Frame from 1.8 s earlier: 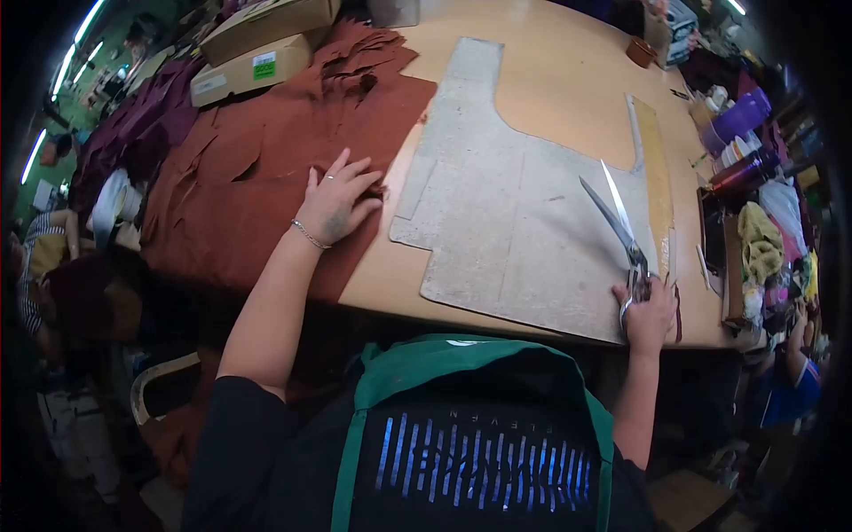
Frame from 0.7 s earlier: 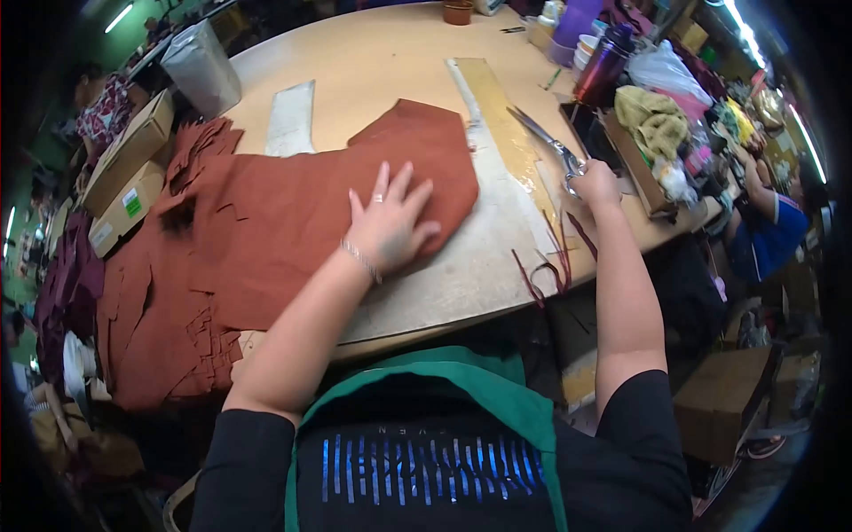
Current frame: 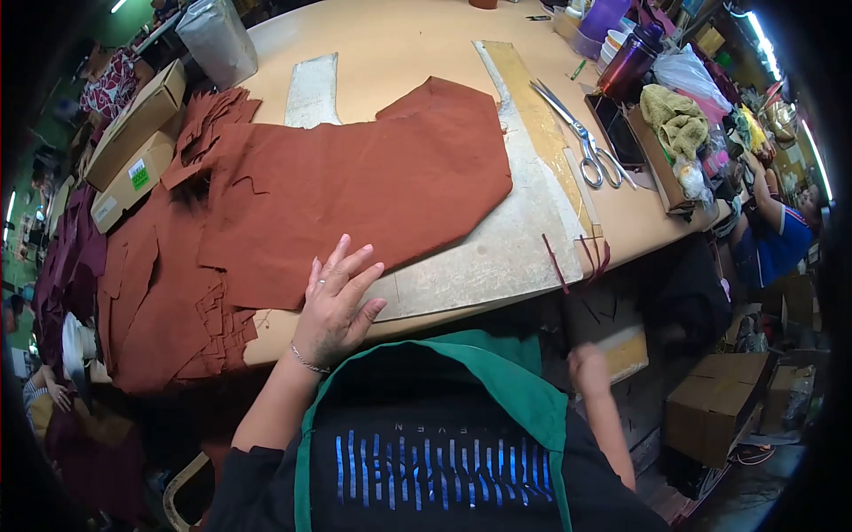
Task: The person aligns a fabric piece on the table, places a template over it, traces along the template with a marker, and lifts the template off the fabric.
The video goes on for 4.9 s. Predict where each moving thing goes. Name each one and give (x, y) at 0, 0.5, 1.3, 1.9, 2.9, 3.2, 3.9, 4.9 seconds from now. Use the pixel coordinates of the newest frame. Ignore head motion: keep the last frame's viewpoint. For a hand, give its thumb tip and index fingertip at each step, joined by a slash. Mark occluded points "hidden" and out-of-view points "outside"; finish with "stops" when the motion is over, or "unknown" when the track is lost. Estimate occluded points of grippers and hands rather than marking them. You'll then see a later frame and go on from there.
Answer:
rust-brown U-shaped fabric piece: (353, 193) (368, 191) (372, 195) (379, 225) (361, 202) (369, 225) (367, 210) (337, 214)
bunch of thin maroon fabric scraps: (594, 255) (564, 274) hidden hidden hidden hidden hidden hidden
left hand: (385, 306)/(380, 269) (342, 349)/(362, 305) (342, 341)/(360, 303) (341, 340)/(366, 309) (354, 343)/(368, 298) (332, 330)/(361, 302) (340, 328)/(363, 295) (270, 226)/(268, 193)
right hand: (570, 359)/(575, 357) (541, 297)/(558, 286) (533, 414)/(533, 422) (548, 369)/(548, 378) (548, 383)/(551, 386) (556, 378)/(560, 382) (552, 372)/(559, 372) (481, 256)/(489, 216)

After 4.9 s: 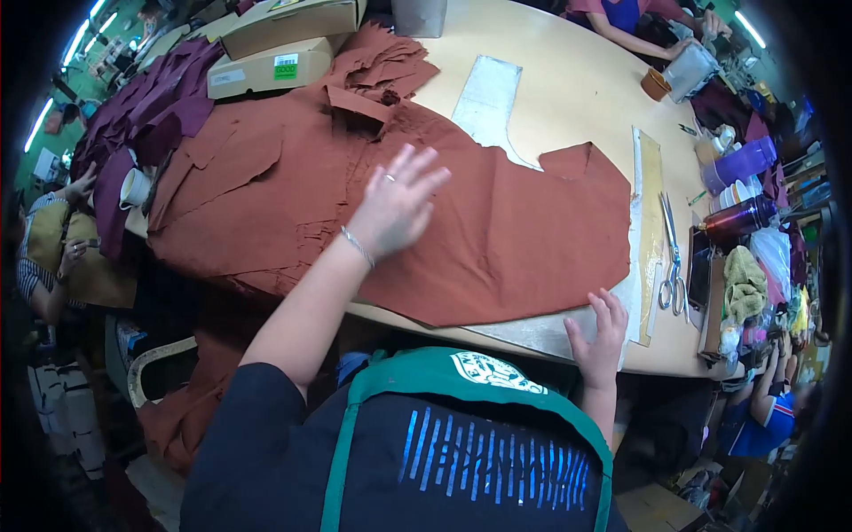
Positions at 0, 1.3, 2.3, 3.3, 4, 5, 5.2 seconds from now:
rust-brown U-shaped fabric piece: (493, 233) (516, 240) (536, 235) (530, 249) (527, 251) (531, 245) (525, 251)
left hand: (427, 205)/(441, 177) (387, 243)/(378, 238) (398, 204)/(404, 197) (403, 265)/(401, 243) (458, 73)/(423, 84) (481, 195)/(470, 157) unknown
right hand: (572, 322)/(594, 298) (625, 285)/(626, 268) (632, 303)/(635, 295) (630, 303)/(632, 299) (630, 307)/(643, 304) (625, 307)/(634, 306) (626, 306)/(635, 306)

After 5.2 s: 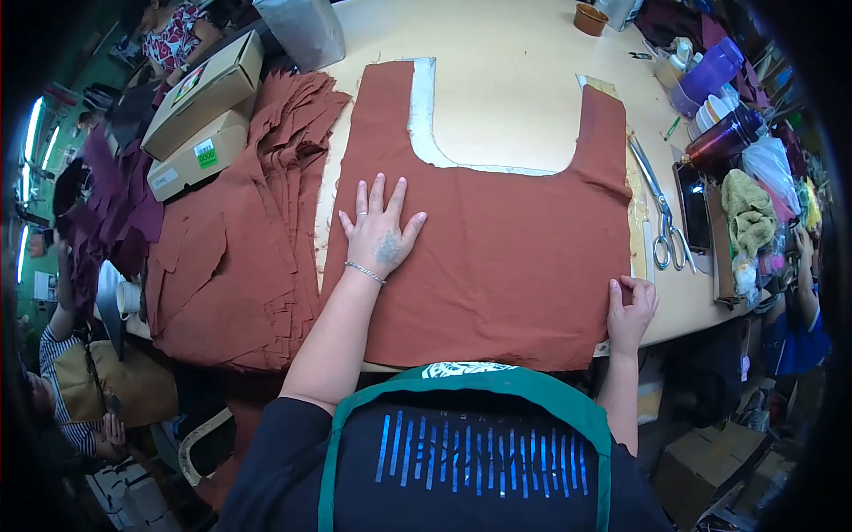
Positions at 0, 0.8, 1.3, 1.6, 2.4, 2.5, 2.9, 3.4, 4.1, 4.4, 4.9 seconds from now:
rust-brown U-shaped fabric piece: (486, 259) (485, 261) (482, 251) (479, 262) (477, 268) (476, 270) (475, 264) (482, 261) (479, 265) (469, 264) (580, 243)
right hand: (615, 284)/(625, 281) (560, 188)/(589, 169) (591, 139)/(606, 143) (562, 224)/(553, 219) (485, 373)/(474, 360) (490, 362)/(480, 352) (544, 281)/(561, 247) (511, 315)/(525, 278) (600, 297)/(638, 276) (614, 275)/(627, 263) (517, 444)/(509, 423)

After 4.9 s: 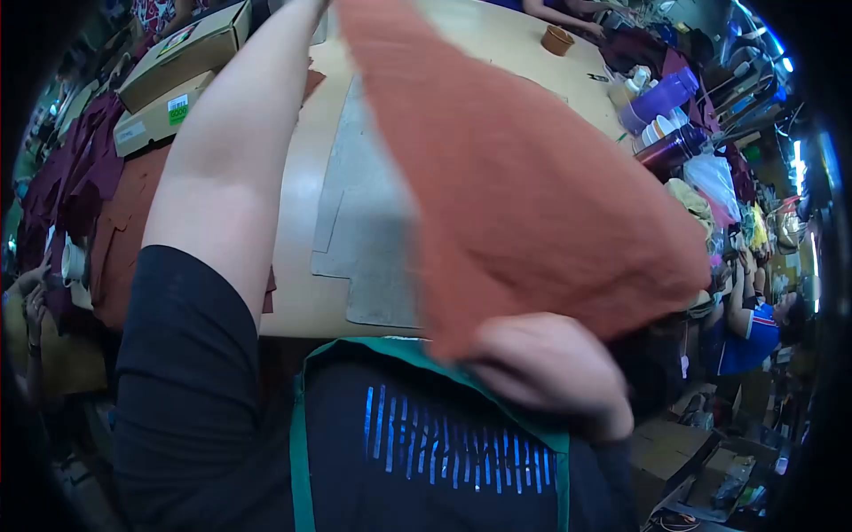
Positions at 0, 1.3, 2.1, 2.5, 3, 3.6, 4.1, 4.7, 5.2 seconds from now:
rust-brown U-shaped fabric piece: (532, 199) (430, 243) (434, 232) (437, 219) (416, 214) (429, 216) (441, 228) (428, 242) (416, 220)
left hand: outside (427, 301)/(429, 255) unknown
right hand: (485, 380)/(476, 356) (556, 157)/(574, 168) (599, 96)/(610, 81) (623, 215)/(620, 209) (479, 297)/(481, 248) (539, 214)/(538, 200) (485, 212)/(496, 192) (505, 141)/(518, 127) unknown

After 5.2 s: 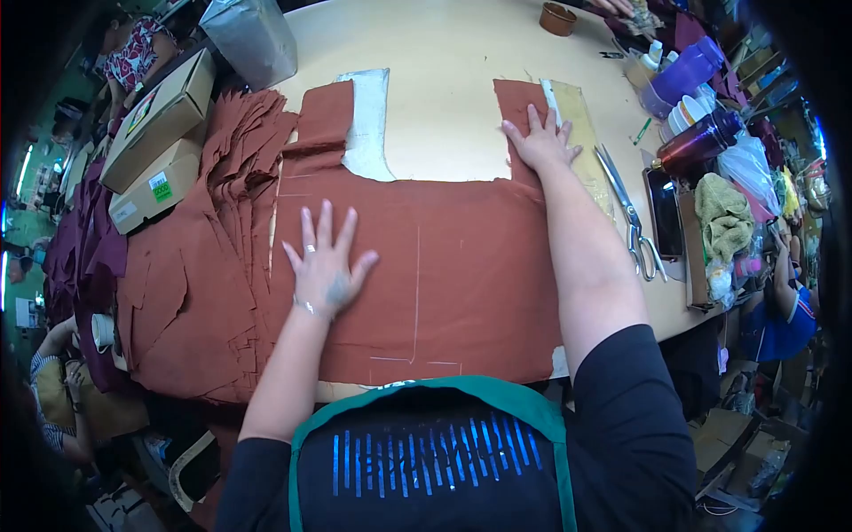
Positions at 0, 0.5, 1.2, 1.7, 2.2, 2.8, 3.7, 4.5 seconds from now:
large silver scissors: (631, 215) (631, 215) (628, 209) (633, 224) (641, 258) (681, 308) (688, 265) (684, 265)
rust-brown U-shaped fabric piece: (419, 273) (418, 289) (434, 288) (439, 265) (456, 262) hidden hidden (429, 296)
grey U-shaped cardboard template with yellow edge: (367, 133) (367, 133) (367, 133) (367, 133) (367, 133) (367, 133) (367, 133) (596, 241)
left hand: (369, 256)/(346, 213) (378, 316)/(350, 273) (454, 338)/(451, 286) (461, 326)/(467, 276) (464, 328)/(468, 278) unknown

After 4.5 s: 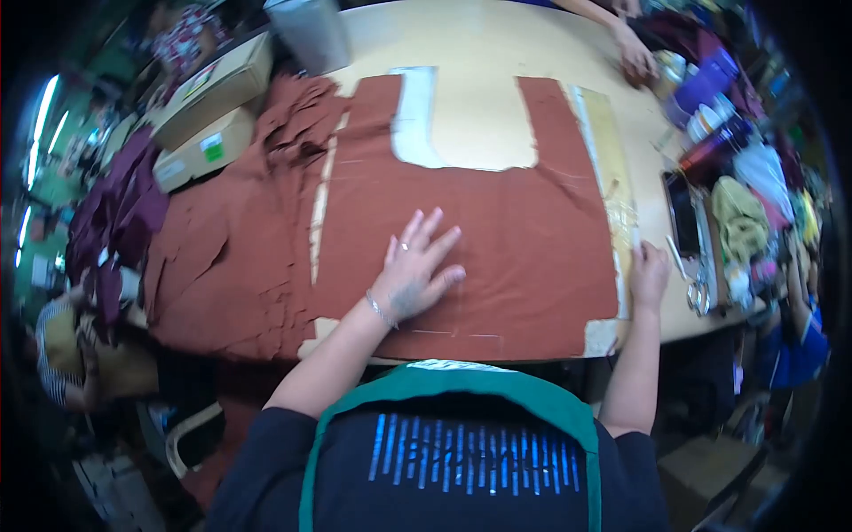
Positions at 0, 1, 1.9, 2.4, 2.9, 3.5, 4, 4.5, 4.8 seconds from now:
rust-brown U-shaped fabric piece: (463, 259) (467, 242) (475, 246) (488, 251) (488, 252) (486, 157) stops
grey U-shaped cardboard template with yellow edge: (619, 233) (638, 222) (706, 198) (726, 231) (709, 225) (579, 233) (483, 241) (477, 243) (472, 247)
left hand: (457, 275)/(453, 233) (439, 320)/(426, 262) (553, 314)/(572, 268) (584, 305)/(591, 259) (451, 239)/(428, 196) (392, 210)/(386, 184) (364, 201)/(351, 188) (352, 301)/(329, 264) (351, 304)/(333, 276)
right hand: (637, 251)/(645, 244) (639, 252)/(640, 231) (729, 290)/(739, 287) (755, 377)/(765, 373) (753, 411)/(761, 395) (723, 349)/(723, 323) (608, 226)/(626, 219) (633, 278)/(643, 269) (617, 311)/(627, 295)

